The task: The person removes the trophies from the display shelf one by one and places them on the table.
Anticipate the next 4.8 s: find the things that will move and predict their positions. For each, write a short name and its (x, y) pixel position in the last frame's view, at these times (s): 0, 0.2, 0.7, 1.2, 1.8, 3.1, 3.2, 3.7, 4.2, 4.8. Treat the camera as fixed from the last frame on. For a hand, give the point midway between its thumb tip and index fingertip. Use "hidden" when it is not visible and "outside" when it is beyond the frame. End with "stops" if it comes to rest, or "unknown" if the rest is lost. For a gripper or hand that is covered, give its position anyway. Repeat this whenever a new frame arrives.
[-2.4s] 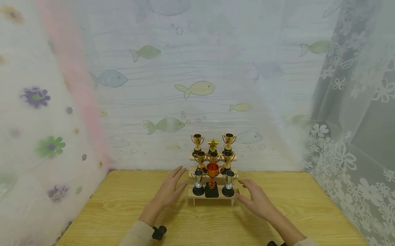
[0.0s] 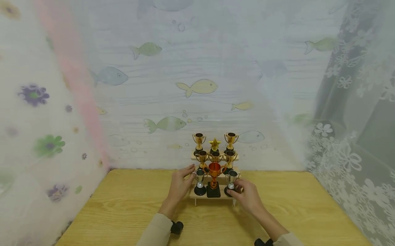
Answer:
small silver trophy cup: (231, 184) (233, 184) (240, 183) (245, 181) (251, 179) (263, 177) (264, 177) (268, 178) (271, 180) (273, 182)
right hand: (227, 190) (229, 190) (235, 188) (241, 186) (246, 185) (258, 182) (259, 183) (263, 183) (267, 183) (270, 184)

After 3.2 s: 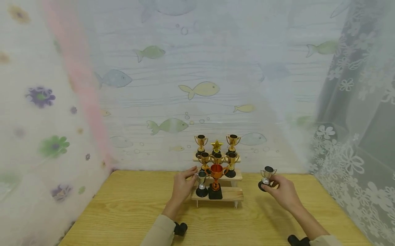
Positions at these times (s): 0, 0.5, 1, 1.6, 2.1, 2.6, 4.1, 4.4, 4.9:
small silver trophy cup: (266, 179) (269, 180) (272, 182) (275, 184) (278, 185) stops
right hand: (261, 184) (264, 185) (269, 185) (271, 186) (275, 188) (275, 188) (252, 189) (240, 187) (229, 186)

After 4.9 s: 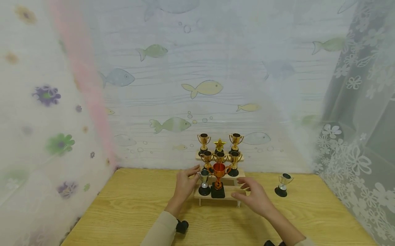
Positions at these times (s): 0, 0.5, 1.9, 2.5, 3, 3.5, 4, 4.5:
orange-bronze trophy cup: (218, 180) (218, 180) (218, 180) (219, 180) (223, 181) (227, 180) (233, 180) (240, 180)
right hand: (232, 186) (225, 188) (213, 187) (215, 187) (218, 188) (222, 188) (227, 188) (236, 188)

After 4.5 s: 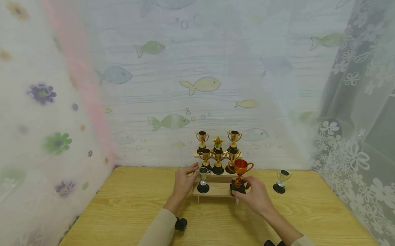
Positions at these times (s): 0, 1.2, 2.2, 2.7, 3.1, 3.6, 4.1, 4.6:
orange-bronze trophy cup: (239, 177) (255, 171) (258, 166) (259, 162) (261, 163) stops
right hand: (234, 185) (250, 180) (254, 173) (254, 170) (255, 172) (257, 173) stops

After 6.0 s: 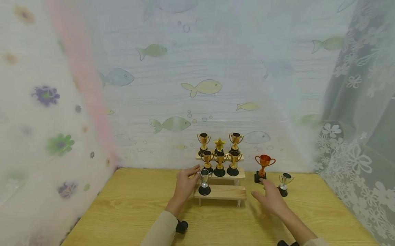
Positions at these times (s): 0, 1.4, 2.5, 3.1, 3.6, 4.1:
small silver trophy cup: (204, 182) (204, 182) (205, 182) (204, 183) (206, 182) (214, 184)
right hand: (253, 185) (217, 191) (201, 187) (201, 189) (202, 188) (210, 190)

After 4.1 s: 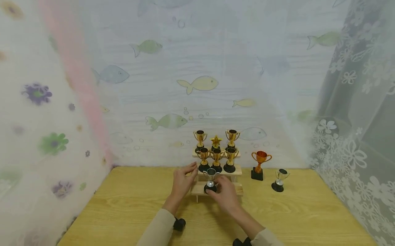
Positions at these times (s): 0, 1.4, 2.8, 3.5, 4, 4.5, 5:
small silver trophy cup: (210, 181) (232, 184) (254, 179) (253, 177) stops
right hand: (207, 188) (227, 190) (249, 185) stops

